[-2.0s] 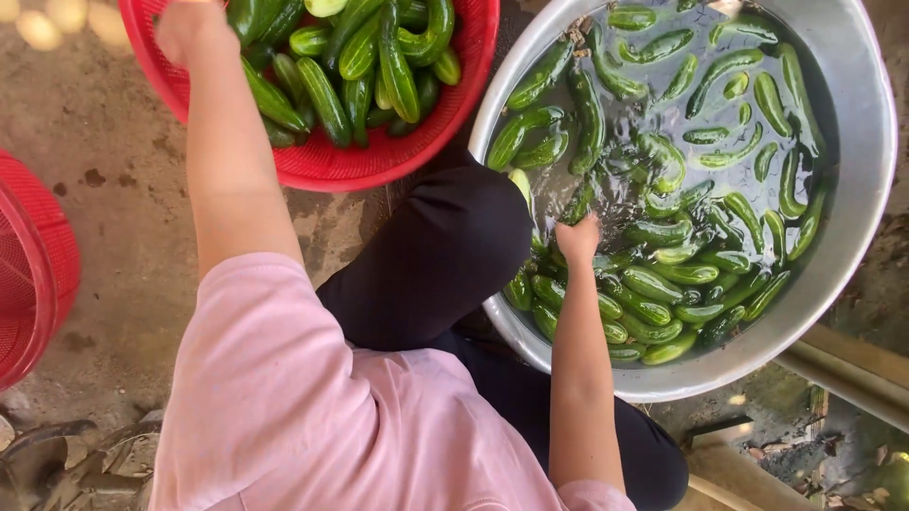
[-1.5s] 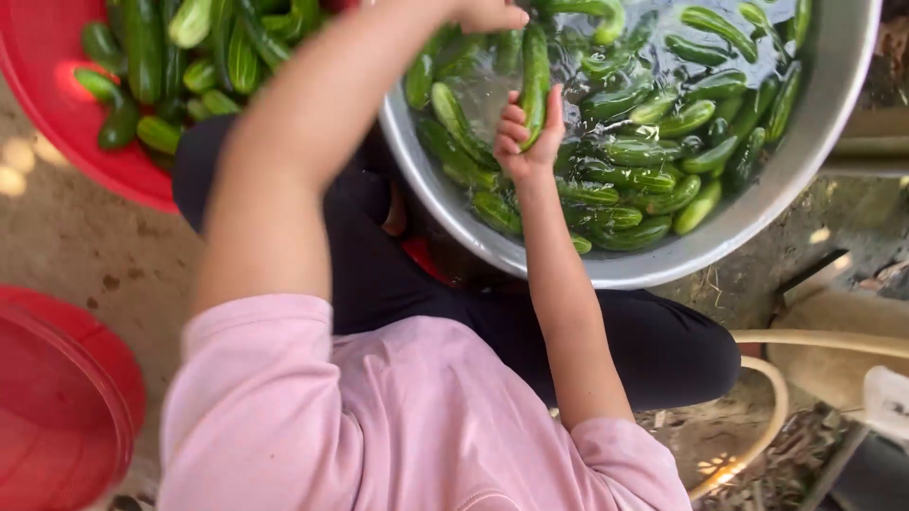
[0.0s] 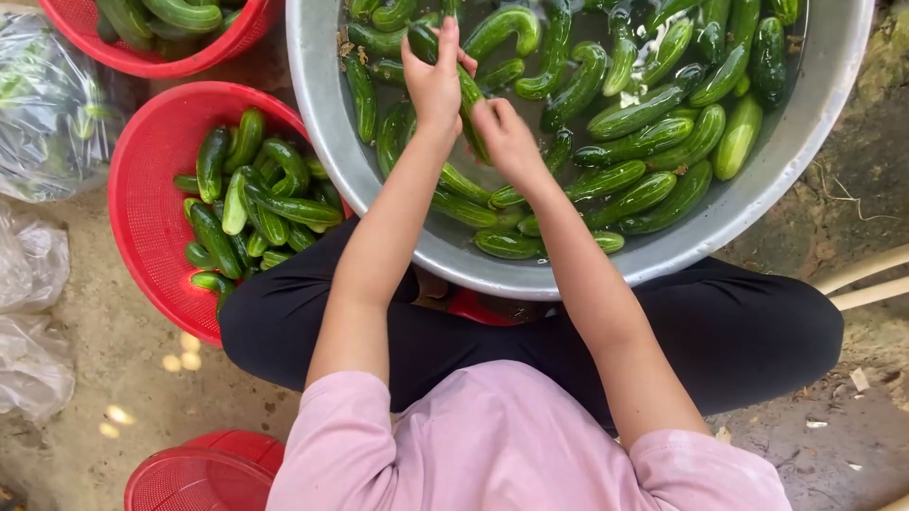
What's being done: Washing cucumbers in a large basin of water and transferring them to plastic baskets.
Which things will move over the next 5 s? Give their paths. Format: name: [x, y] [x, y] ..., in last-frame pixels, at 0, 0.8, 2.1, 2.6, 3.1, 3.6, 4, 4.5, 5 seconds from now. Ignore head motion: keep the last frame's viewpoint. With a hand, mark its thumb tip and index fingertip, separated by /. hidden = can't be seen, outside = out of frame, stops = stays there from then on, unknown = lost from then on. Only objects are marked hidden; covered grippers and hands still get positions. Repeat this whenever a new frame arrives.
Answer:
long straight cucumber: [460, 88] [479, 135] [460, 135] [487, 140] [471, 131] [475, 133] [462, 126] stops
left hand: [450, 27]/[432, 45] [444, 71]/[469, 94] [437, 76]/[438, 94] [481, 59]/[481, 85] [464, 89]/[432, 90] [475, 111]/[449, 84] [460, 101]/[441, 72] [459, 95]/[440, 83] [453, 96]/[441, 88]
right hand: [478, 105]/[471, 122] [483, 164]/[492, 156] [472, 175]/[480, 140] [486, 172]/[471, 172] [486, 162]/[492, 131] [492, 135]/[503, 144] [491, 161]/[475, 147] [481, 169]/[482, 137] [510, 134]/[473, 155]

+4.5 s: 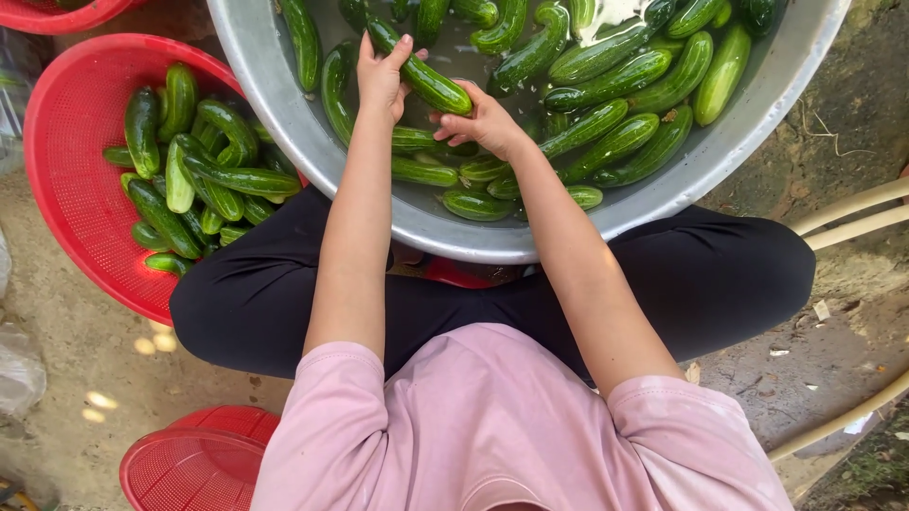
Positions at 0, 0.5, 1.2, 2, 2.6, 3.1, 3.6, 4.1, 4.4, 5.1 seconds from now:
long straight cucumber: [420, 72] [423, 75] [417, 79] [411, 84] [421, 82] [426, 83] [433, 80] [434, 100] [432, 108] [443, 110]
left hand: [411, 36]/[388, 22] [404, 37]/[390, 28] [530, 110]/[520, 61] [405, 493]/outside [427, 470]/outside [497, 340]/[564, 374] [469, 77]/[423, 62] [443, 57]/[403, 65] [430, 49]/[396, 72] [436, 60]/[400, 84]
right hand: [441, 124]/[441, 86] [471, 82]/[432, 108] [480, 76]/[463, 90] [450, 108]/[470, 102] [449, 106]/[468, 102] [450, 104]/[470, 101] [446, 123]/[471, 97] [452, 143]/[465, 111] [453, 144]/[463, 109] [489, 98]/[490, 118]

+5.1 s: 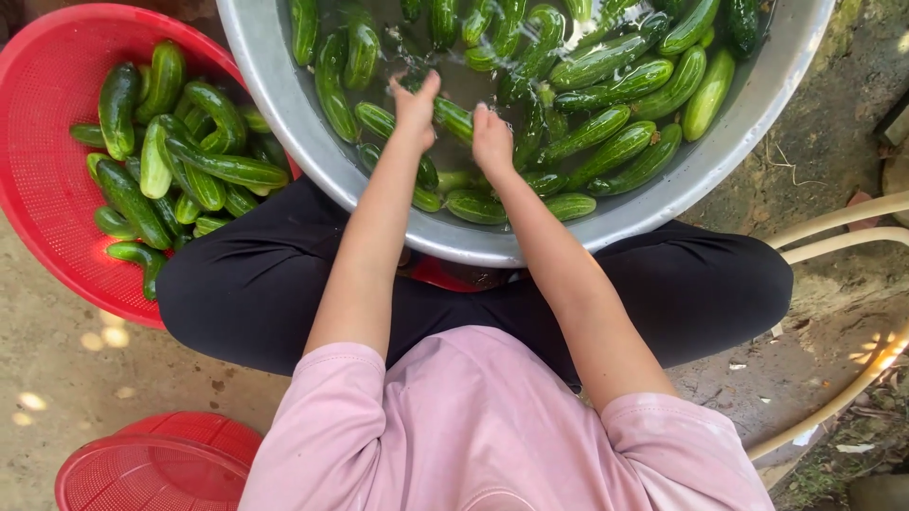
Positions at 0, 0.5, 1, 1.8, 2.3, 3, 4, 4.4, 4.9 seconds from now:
long straight cucumber: [445, 112] [431, 91] [273, 41] [236, 210] stops
curved hook-shaped cucumber: [533, 54] [533, 54] [533, 54] [506, 69] [457, 92] [450, 93] [449, 86] [449, 91] [426, 99]
left hand: [432, 68]/[392, 88] [422, 39]/[388, 58] outside/[240, 1] outside [436, 41]/[439, 36] [415, 35]/[444, 34] [407, 31]/[411, 37] [413, 33]/[449, 54] [403, 52]/[445, 86]
right hand: [481, 108]/[480, 128] [437, 141]/[441, 93] [454, 90]/[442, 119] [526, 79]/[481, 83] [470, 77]/[458, 72] [449, 72]/[435, 71] [452, 63]/[455, 68] [461, 61]/[462, 67] [497, 93]/[502, 94]

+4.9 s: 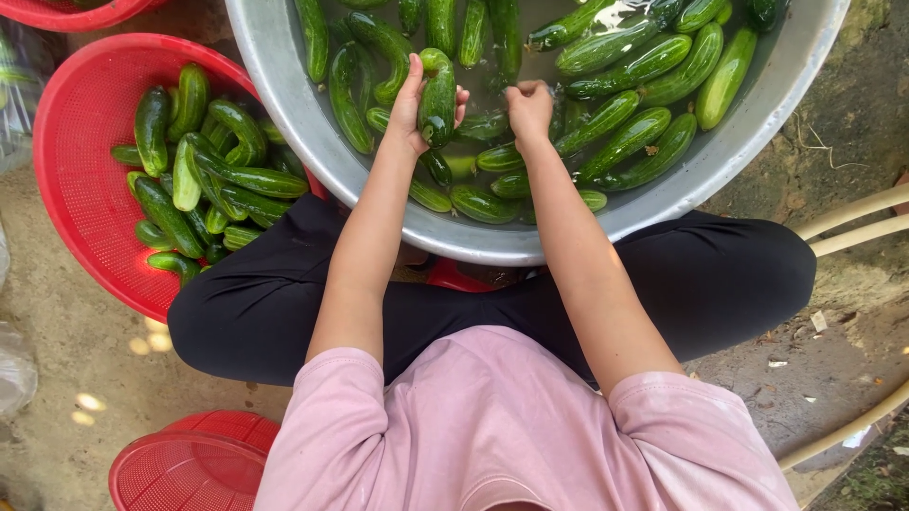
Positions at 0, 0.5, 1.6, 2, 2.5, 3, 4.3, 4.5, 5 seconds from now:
curved hook-shaped cucumber: [438, 98] [463, 106] [463, 96] [440, 98] [438, 70] [478, 114] [464, 105] [432, 95] [439, 45]
left hand: [413, 53]/[457, 84] [443, 58]/[452, 70] [432, 49]/[473, 63] [423, 67]/[430, 74] [450, 66]/[467, 76] [475, 81]/[495, 101] [451, 66]/[489, 82] [423, 60]/[449, 73] [412, 52]/[442, 62]
right hand: [511, 88]/[517, 88] [470, 61]/[480, 77] [466, 55]/[488, 65] [511, 88]/[504, 87] [444, 70]/[438, 41] [508, 43]/[475, 57] [523, 43]/[481, 55] [517, 73]/[489, 78] [422, 81]/[413, 54]

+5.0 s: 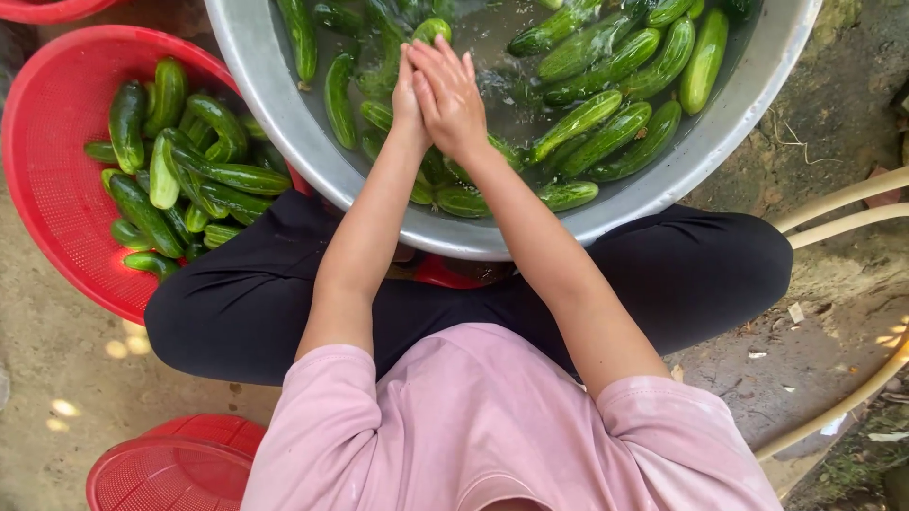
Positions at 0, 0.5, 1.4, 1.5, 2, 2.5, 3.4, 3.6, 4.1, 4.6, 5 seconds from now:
curved hook-shaped cucumber: [430, 43] [440, 79] [459, 85] [455, 87] [439, 77] [441, 81] [466, 101] [471, 105] [423, 79] [409, 41] [470, 89]
left hand: [404, 49]/[434, 59] [414, 35]/[457, 53] [445, 50]/[466, 53] [442, 49]/[467, 65] [429, 43]/[459, 58] [436, 52]/[467, 78] [432, 56]/[457, 75] [467, 69]/[488, 98] [397, 49]/[439, 78] [392, 41]/[436, 49] [455, 49]/[483, 60]
right hand: [415, 77]/[405, 51] [463, 48]/[442, 25] [445, 59]/[453, 46] [445, 61]/[449, 42] [424, 100]/[448, 16] [453, 53]/[446, 38] [424, 54]/[426, 11] [471, 21]/[456, 31] [513, 55]/[491, 59] [403, 72]/[393, 41] [468, 13]/[447, 2]

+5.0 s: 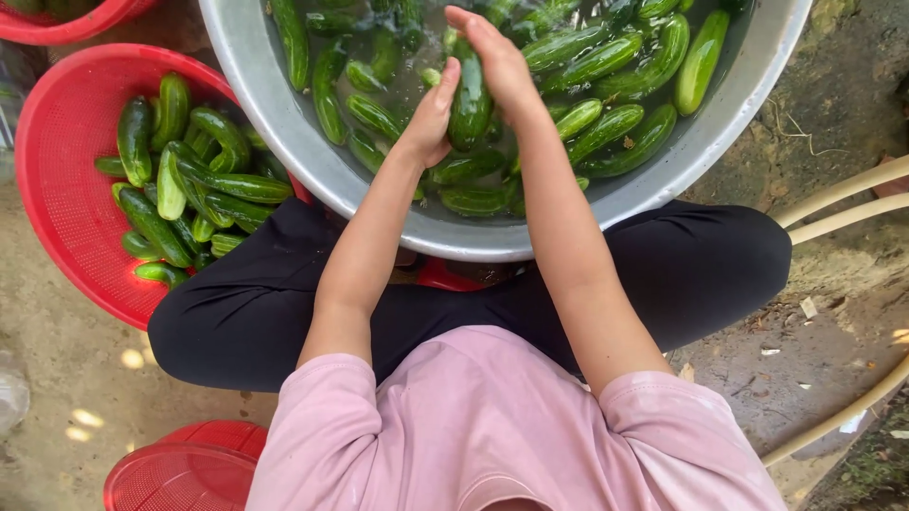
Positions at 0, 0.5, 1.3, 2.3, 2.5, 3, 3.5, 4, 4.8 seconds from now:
curved hook-shaped cucumber: [470, 97] [460, 81] hidden hidden [476, 74] [505, 72] [467, 94] [472, 58] [456, 91]
left hand: [453, 59]/[482, 67] [453, 75]/[457, 84] [429, 37]/[455, 48] [460, 83]/[446, 92] [449, 63]/[462, 81] [477, 52]/[478, 75] [463, 48]/[458, 84] [478, 62]/[451, 72] [448, 38]/[448, 68]
right hand: [465, 22]/[444, 12] [493, 33]/[466, 61] [418, 56]/[409, 40] [463, 88]/[478, 108] [460, 73]/[476, 94] [518, 22]/[500, 41] [470, 53]/[485, 34] [488, 33]/[487, 58] [454, 36]/[465, 54]

